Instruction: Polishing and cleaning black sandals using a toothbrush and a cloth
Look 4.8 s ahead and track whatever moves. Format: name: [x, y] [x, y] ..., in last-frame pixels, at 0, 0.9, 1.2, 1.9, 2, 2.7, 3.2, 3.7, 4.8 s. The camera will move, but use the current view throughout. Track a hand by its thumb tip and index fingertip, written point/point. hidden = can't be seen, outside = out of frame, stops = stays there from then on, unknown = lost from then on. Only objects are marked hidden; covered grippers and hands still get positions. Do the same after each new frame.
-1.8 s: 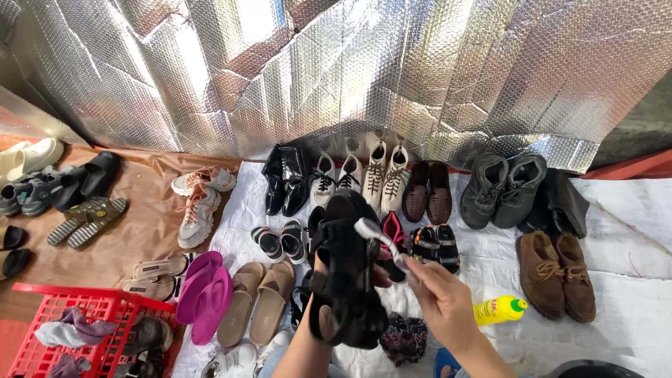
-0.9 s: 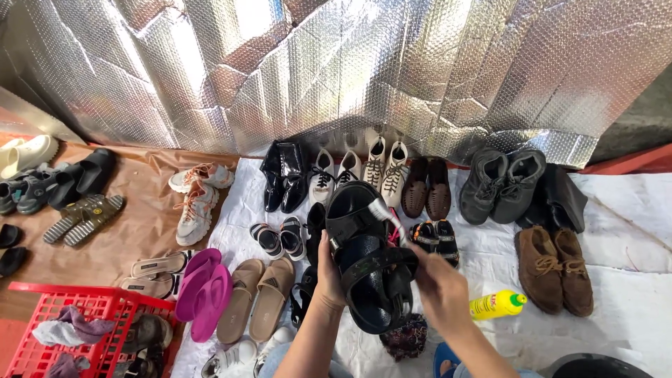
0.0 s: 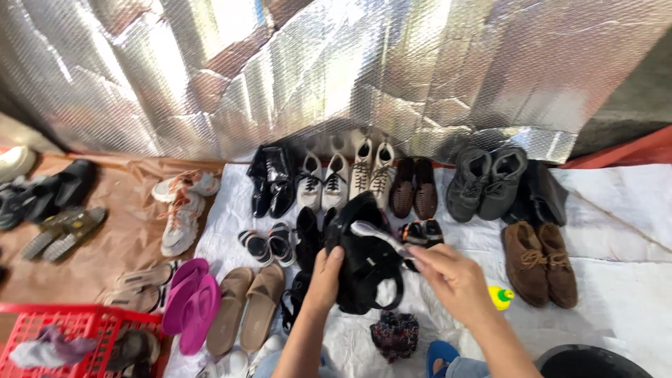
black strappy sandal: [365, 257] [368, 249] [343, 237] [351, 237] [351, 239] [346, 239] [361, 248] [315, 236] [358, 248]
white and purple toothbrush: [386, 239] [410, 217] [401, 228] [404, 214] [398, 223] [375, 237] [370, 241] [364, 274] [400, 244]
left hand: [341, 248]/[350, 251] [349, 242]/[357, 226] [314, 231]/[342, 215] [328, 242]/[344, 218] [328, 241]/[342, 216] [317, 239]/[339, 217] [333, 237]/[360, 228] [274, 236]/[308, 212] [315, 233]/[350, 219]
right hand: [421, 265]/[411, 246] [429, 256]/[424, 235] [423, 265]/[417, 247] [421, 253]/[419, 240] [415, 260]/[412, 247] [396, 276]/[391, 261] [396, 268]/[396, 252] [400, 291]/[394, 274] [408, 264]/[417, 274]

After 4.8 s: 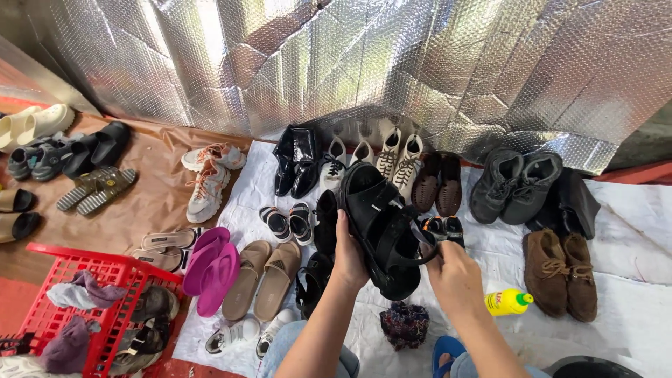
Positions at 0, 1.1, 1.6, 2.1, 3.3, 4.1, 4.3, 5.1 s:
black strappy sandal: [381, 231] [358, 227] [331, 218] [332, 218] [331, 218] [343, 221] [336, 216] [341, 221]
white and purple toothbrush: [422, 233] [397, 238] [378, 262] [389, 250] [409, 251] [390, 246] [380, 263] [443, 218]
left hand: [341, 212]/[376, 203] [317, 203]/[355, 192] [288, 210]/[327, 188] [287, 213]/[321, 189] [289, 213]/[318, 191] [303, 200]/[341, 187] [293, 206]/[324, 186] [297, 200]/[332, 183]
right hand: [428, 254]/[436, 264] [421, 263]/[420, 252] [411, 288]/[416, 295] [412, 274]/[411, 266] [442, 273]/[436, 270] [416, 271]/[414, 261] [404, 285]/[399, 286] [462, 253]/[446, 261]

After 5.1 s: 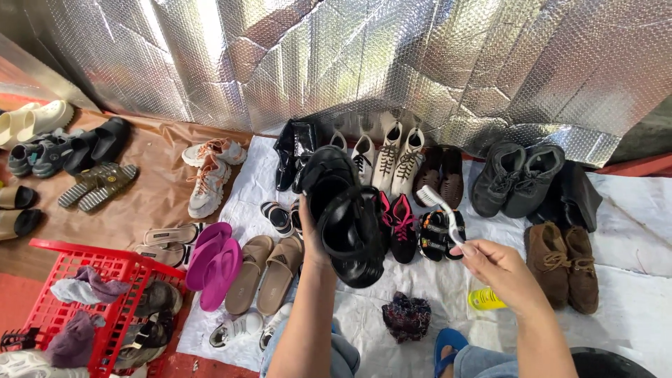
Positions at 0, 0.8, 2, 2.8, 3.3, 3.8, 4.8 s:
black strappy sandal: [343, 216] [367, 247] [352, 229] [394, 235] [415, 259] [441, 265] [435, 246]
white and purple toothbrush: [446, 213] [419, 220] [451, 301] stops
dark multicolored patterned cloth: [406, 317] [406, 317] [403, 319] [519, 200] [451, 218] [486, 236] [480, 217]
left hand: [299, 196]/[334, 178] [332, 198]/[356, 193] [312, 209]/[335, 194] [358, 215]/[389, 204] [407, 238]/[414, 220] [443, 261]/[437, 221] [428, 246]/[420, 211]
right hand: [466, 248]/[449, 256] [434, 242]/[431, 237] [400, 334]/[397, 302] [562, 218]/[533, 180] [419, 241]/[433, 211] [470, 232]/[476, 196] [470, 205]/[481, 190]

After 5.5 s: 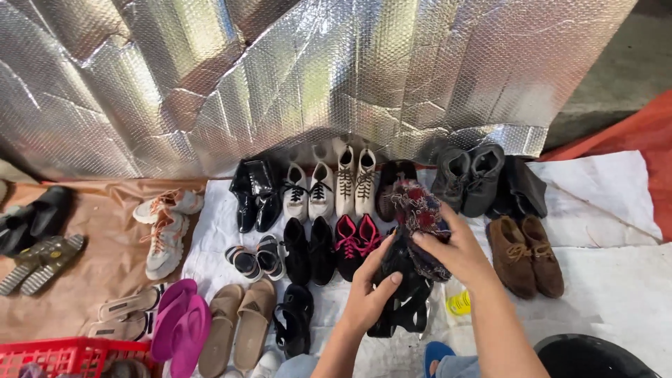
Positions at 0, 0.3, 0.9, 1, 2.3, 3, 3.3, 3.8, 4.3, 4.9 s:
black strappy sandal: [399, 283] [392, 283] [368, 277] [353, 252] [356, 250] [338, 250] [327, 243] [361, 248] [360, 261] [349, 255]
dark multicolored patterned cloth: [418, 223] [418, 218] [447, 219] [472, 211] [414, 234] [394, 264] [417, 280] [388, 267] [382, 254] [372, 281]
left hand: [399, 273]/[394, 238] [370, 265]/[387, 258] [324, 246]/[355, 231] [308, 233]/[346, 213] [331, 246]/[341, 229] [321, 240]/[320, 220] [322, 240]/[294, 220] [363, 251]/[333, 217] [350, 247]/[360, 231] [344, 249]/[322, 213]
right hand: [419, 232]/[425, 200] [433, 225]/[433, 196] [471, 208]/[478, 192] [503, 203]/[514, 185] [431, 220]/[433, 214] [395, 257]/[384, 244] [419, 256]/[413, 248] [371, 271]/[367, 256] [374, 271]/[368, 255] [375, 286]/[378, 292]

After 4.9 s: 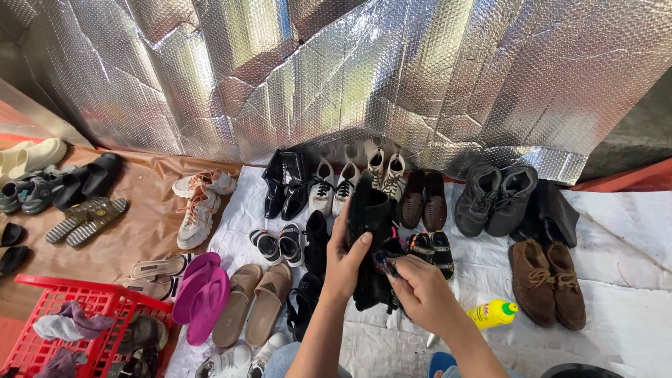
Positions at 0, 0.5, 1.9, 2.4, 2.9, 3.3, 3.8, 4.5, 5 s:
black strappy sandal: [373, 242] [368, 238] [389, 223] [353, 230] [303, 236] [342, 243] [329, 243] [344, 246] [320, 238]
dark multicolored patterned cloth: [391, 271] [406, 297] [386, 259] [364, 285] [401, 272] [381, 266] [415, 277] [399, 279] [405, 289]
left hand: [369, 234]/[352, 200] [357, 231]/[361, 214] [383, 237]/[371, 208] [332, 228]/[334, 199] [263, 227]/[287, 210] [328, 222]/[356, 220] [298, 226]/[328, 220] [316, 234]/[340, 224] [298, 228]/[317, 215]
right hand: [393, 275]/[395, 282] [412, 273]/[407, 279] [394, 267]/[391, 241] [374, 296]/[359, 277] [406, 264]/[404, 247] [371, 288]/[372, 273] [420, 269]/[421, 254] [413, 260]/[415, 249] [419, 266]/[423, 254]

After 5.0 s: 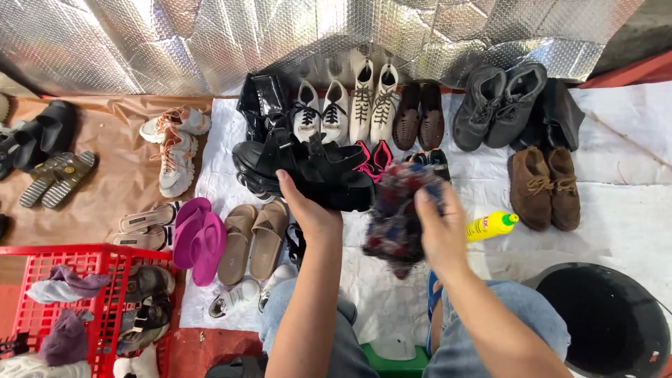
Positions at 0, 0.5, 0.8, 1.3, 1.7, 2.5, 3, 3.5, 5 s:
black strappy sandal: [304, 173] [333, 175] [333, 175] [334, 176] [344, 170] [338, 180] [392, 220] [344, 191] [396, 225]
dark multicolored patterned cloth: [402, 217] [387, 208] [388, 212] [403, 203] [385, 216] [389, 219] [442, 166] [416, 217] [431, 188]
left hand: [276, 166]/[299, 148] [308, 171]/[339, 155] [300, 167]/[329, 151] [298, 166]/[325, 151] [351, 172]/[306, 154] [295, 152]/[330, 141] [381, 166]/[379, 164] [359, 155]/[359, 154] [408, 226]/[404, 181]
right hand: [416, 192]/[420, 179] [367, 210]/[407, 162] [381, 209]/[402, 169] [416, 194]/[419, 178] [377, 227]/[387, 190] [420, 186]/[420, 166] [443, 185]/[459, 146] [445, 184]/[443, 168] [424, 200]/[426, 192]

